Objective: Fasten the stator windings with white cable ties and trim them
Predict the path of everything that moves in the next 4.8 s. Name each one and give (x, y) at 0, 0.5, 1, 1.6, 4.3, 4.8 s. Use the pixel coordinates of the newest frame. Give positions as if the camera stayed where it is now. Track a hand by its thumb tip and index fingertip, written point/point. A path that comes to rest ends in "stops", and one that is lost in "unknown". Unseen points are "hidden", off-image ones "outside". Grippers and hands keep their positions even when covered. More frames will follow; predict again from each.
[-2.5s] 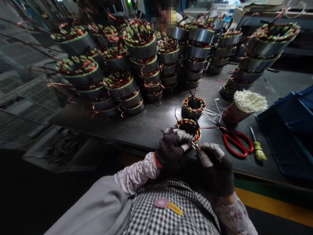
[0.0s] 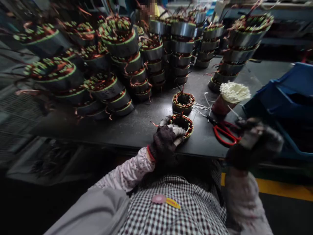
white cable tie: (234, 113) (186, 136) (186, 133) (185, 139) hidden hidden
left hand: (182, 137)/(186, 135) (181, 132)/(181, 127) (184, 136)/(185, 137) (184, 138)/(184, 137) (180, 136)/(183, 127) (180, 134)/(183, 129)
right hand: (241, 131)/(235, 128) (192, 151)/(188, 146) (185, 137)/(182, 136) (186, 143)/(186, 145) unknown

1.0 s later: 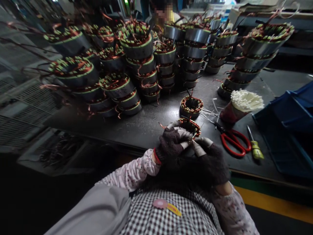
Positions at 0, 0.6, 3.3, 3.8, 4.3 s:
white cable tie: hidden hidden hidden (195, 151) (196, 141)
left hand: (191, 140)/(192, 141) (191, 142)/(191, 142) (186, 140)/(190, 130) (187, 138)/(190, 133) (193, 144)/(194, 144)
right hand: (193, 141)/(189, 140) (194, 148)/(193, 149) unknown

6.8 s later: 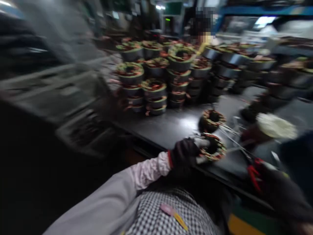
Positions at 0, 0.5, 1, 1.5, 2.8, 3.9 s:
copper-wound stator: hidden (212, 148) (211, 147) (213, 147) (222, 110) (222, 110)
copper-wound stator: (154, 89) (154, 89) (154, 89) (154, 89) (155, 91) (206, 142)
red-handled scissors: hidden (246, 182) (245, 181) (245, 181) (240, 161) (251, 161)

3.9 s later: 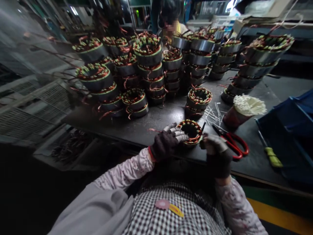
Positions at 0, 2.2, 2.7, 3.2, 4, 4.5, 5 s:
copper-wound stator: (189, 133) (193, 135) (190, 132) (190, 132) (190, 131) (191, 133) (195, 137)
white cable tie: hidden (219, 165) (203, 155) (195, 152) (195, 139) (195, 142) (215, 134)
left hand: (179, 141)/(189, 139) (206, 149)/(208, 131) (189, 140)/(192, 131) (189, 139)/(192, 131) (192, 143)/(196, 141) (193, 143)/(195, 138) (186, 148)/(186, 138)
right hand: (203, 138)/(201, 136) (232, 186)/(228, 183) (213, 175)/(209, 170) (200, 169)/(198, 165) (195, 142)/(192, 139) unknown

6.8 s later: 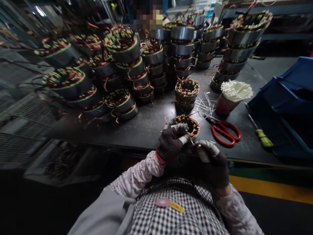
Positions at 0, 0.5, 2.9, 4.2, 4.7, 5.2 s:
red-handled scissors: (222, 131) (222, 131) (222, 131) (222, 131) (216, 129) (224, 153)
white cable tie: hidden hidden (188, 137) (191, 143) (199, 127) (199, 127)
left hand: (188, 134)/(188, 131) (189, 138)/(192, 137) (184, 132)/(186, 128) (186, 138)/(189, 137) (189, 139)/(188, 136) (181, 140)/(177, 128)
right hand: (197, 148)/(194, 144) (191, 138)/(188, 135) (193, 148)/(189, 144) (190, 143)/(190, 142) (219, 128)/(220, 124) (217, 153)/(219, 148)

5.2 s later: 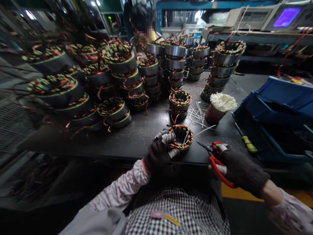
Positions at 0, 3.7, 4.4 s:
copper-wound stator: (180, 138) (181, 91) (181, 91)
copper-wound stator: (112, 109) (176, 134) (178, 134)
red-handled scissors: (216, 161) (211, 139) (211, 139)
left hand: (176, 149)/(172, 137) (172, 138)/(175, 141) (180, 146)/(182, 142)
right hand: (210, 161)/(212, 156) (225, 116)/(226, 118) unknown

